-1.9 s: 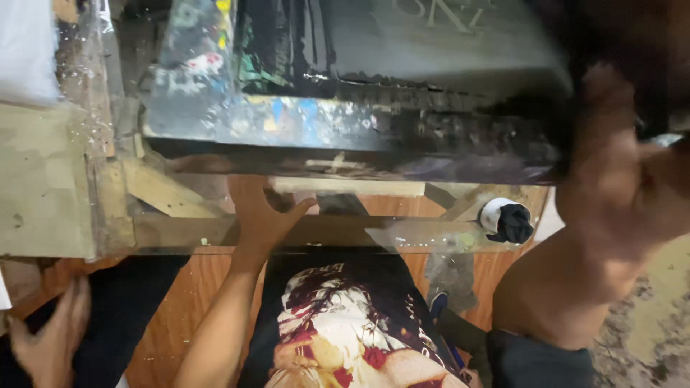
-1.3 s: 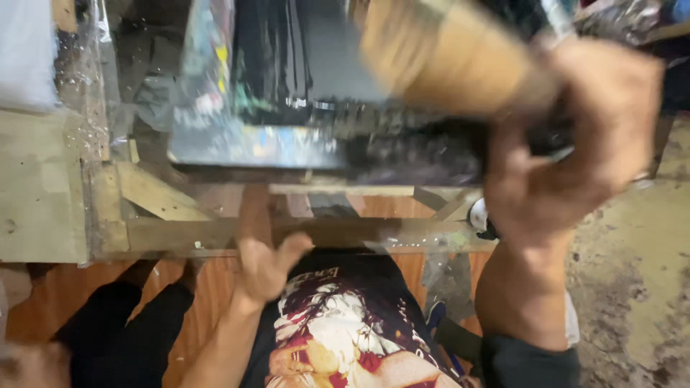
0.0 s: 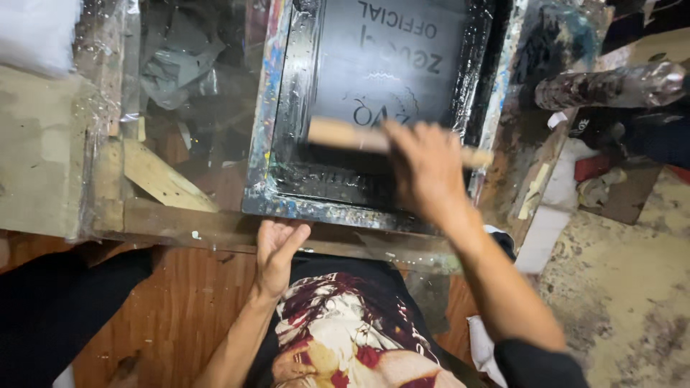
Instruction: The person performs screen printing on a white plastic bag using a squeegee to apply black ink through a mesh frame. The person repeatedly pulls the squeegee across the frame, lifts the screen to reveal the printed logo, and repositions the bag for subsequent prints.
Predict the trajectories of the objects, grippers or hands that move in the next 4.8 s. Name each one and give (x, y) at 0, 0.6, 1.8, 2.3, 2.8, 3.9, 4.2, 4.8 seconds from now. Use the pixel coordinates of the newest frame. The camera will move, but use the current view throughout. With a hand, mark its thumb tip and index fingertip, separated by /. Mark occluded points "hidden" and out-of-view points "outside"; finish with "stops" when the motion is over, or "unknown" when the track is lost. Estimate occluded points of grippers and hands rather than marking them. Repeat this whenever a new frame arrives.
paint-splattered screen printing frame: (383, 92) (382, 90) (390, 65) (467, 53) (519, 46) (455, 63) (430, 69) (384, 81)
wooden squeegee: (397, 143) (385, 169) (494, 187) hidden hidden hidden (505, 163) outside
clear plastic bag: hidden hidden hidden (370, 115) (371, 113) (245, 148) (184, 165) (23, 283)
left hand: (301, 239)/(290, 232) (301, 224)/(291, 214) (332, 291)/(329, 216) (295, 194)/(266, 161) (295, 177)/(291, 173) (138, 226)/(104, 218) (193, 238)/(152, 219) (316, 237)/(290, 241)
right hand: (393, 154)/(384, 132) (375, 183)/(371, 152) (524, 216)/(555, 171) unknown

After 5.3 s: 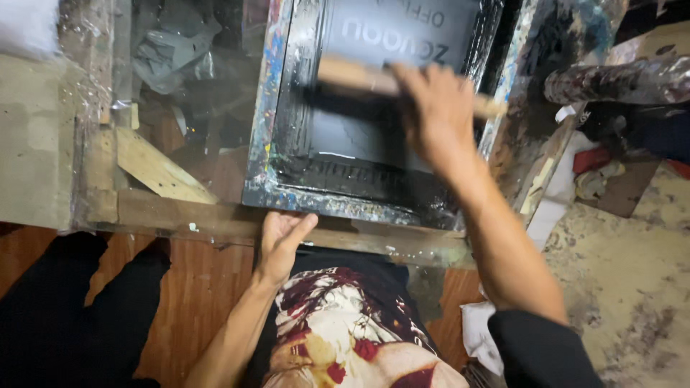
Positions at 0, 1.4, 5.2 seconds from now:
paint-splattered screen printing frame: (388, 86) (378, 76) hidden
wooden squeegee: (410, 91) outside hidden
left hand: (310, 228)/(295, 222) (310, 229)/(312, 235) (61, 216)/(41, 227)
right hand: (404, 112)/(394, 78) (415, 11)/outside unknown

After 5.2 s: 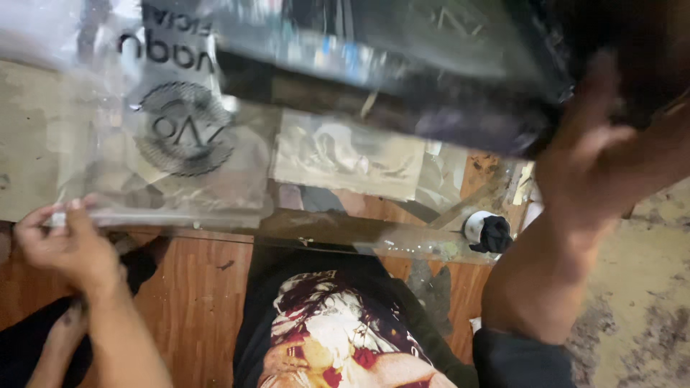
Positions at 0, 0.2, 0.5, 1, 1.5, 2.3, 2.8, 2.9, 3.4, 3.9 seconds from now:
paint-splattered screen printing frame: hidden (394, 52) (380, 65) (380, 76) (374, 69) (376, 81) (372, 81) (371, 80) (373, 77) (366, 72)
wooden squeegee: hidden (479, 108) (418, 136) (387, 152) outside (389, 117) (377, 156) (377, 157) (383, 88) outside
clear plastic bag: (172, 119) (154, 138) (150, 128) (150, 128) (150, 128) hidden hidden hidden hidden hidden
left hand: (74, 211)/(55, 220) (94, 222)/(35, 228) (313, 239)/(285, 218) (304, 234)/(279, 203) (303, 222)/(281, 216) (300, 227)/(281, 211) (298, 210)/(279, 195) (297, 210)/(279, 196) (291, 210)/(279, 197) (289, 209)/(259, 234)

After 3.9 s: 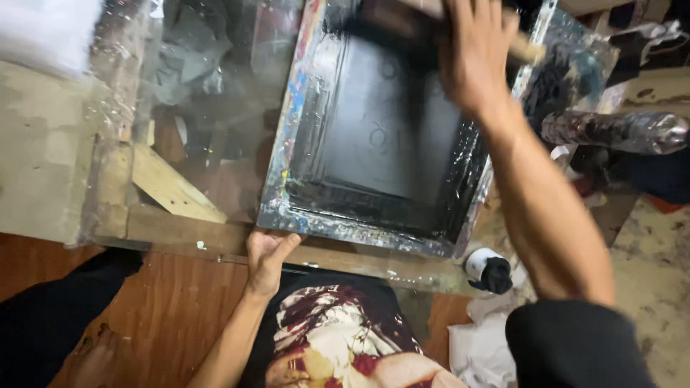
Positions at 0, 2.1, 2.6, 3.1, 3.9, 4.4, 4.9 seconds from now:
paint-splattered screen printing frame: (397, 108) (514, 88) hidden hidden (442, 108) (429, 113) (437, 116)
clear plastic bag: hidden (326, 150) (239, 150) (144, 164) hidden hidden hidden
clear plastic bag: hidden (373, 206) (373, 206) (373, 206) (415, 199) (418, 201) (449, 240)
left hand: (300, 241)/(268, 267) (224, 207)/(215, 205) (97, 213)/(76, 215) (194, 232)/(187, 221) (369, 234)/(377, 200) (371, 233)/(379, 201) (375, 253)/(379, 212)
right hand: (444, 45)/(445, 4) (587, 212)/(617, 161) unknown

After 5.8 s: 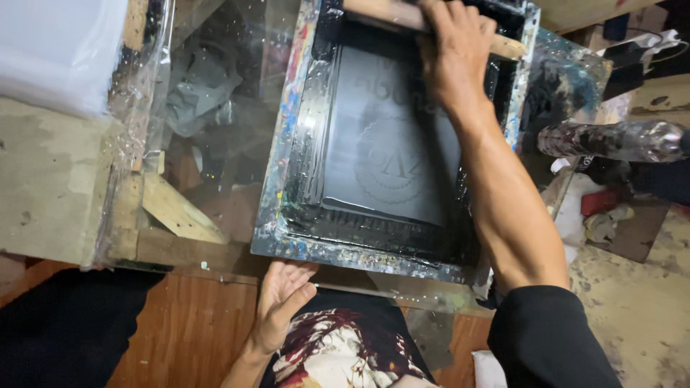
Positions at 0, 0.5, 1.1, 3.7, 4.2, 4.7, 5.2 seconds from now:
paint-splattered screen printing frame: (390, 135) (394, 134) (390, 137) (430, 110) (417, 109) hidden hidden
wooden squeegee: (433, 27) (402, 213) (386, 214) hidden hidden hidden hidden
clear plastic bag: hidden hidden hidden (391, 209) (405, 211) (378, 199) (196, 193)
left hand: (312, 293)/(305, 270) (308, 281)/(299, 260) (301, 267)/(296, 255) (303, 222)/(295, 223) (309, 224)/(302, 226) (259, 222)/(252, 228) (98, 261)/(66, 258)
right hand: (418, 48)/(421, 14) (395, 217)/(391, 195) (371, 220)/(371, 200) outside outside unknown

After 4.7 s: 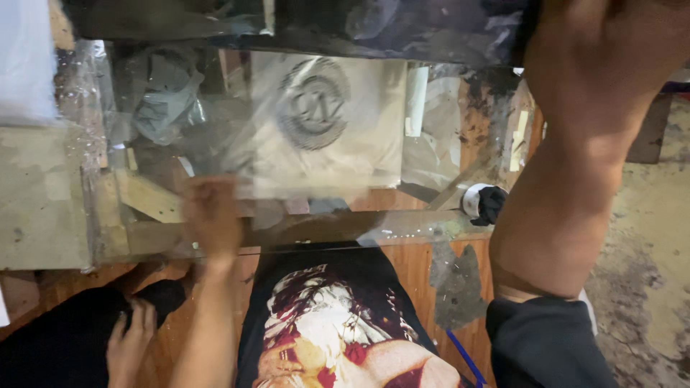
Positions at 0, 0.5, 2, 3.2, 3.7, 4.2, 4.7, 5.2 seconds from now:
paint-splattered screen printing frame: hidden hidden (331, 72) (344, 80) (328, 63) (333, 59) (329, 69) (337, 75)
wooden squeegee: hidden hidden outside (345, 119) outside (366, 138) (356, 98) (345, 118)
clear plastic bag: (307, 113) (156, 174) hidden hidden hidden hidden hidden hidden
left hand: (225, 185)/(220, 192) (94, 260)/(61, 262) (295, 233)/(275, 226) (294, 224)/(284, 217) (286, 211)/(268, 239) (294, 238)/(263, 242) (286, 210)/(283, 215) (287, 210)/(288, 216)

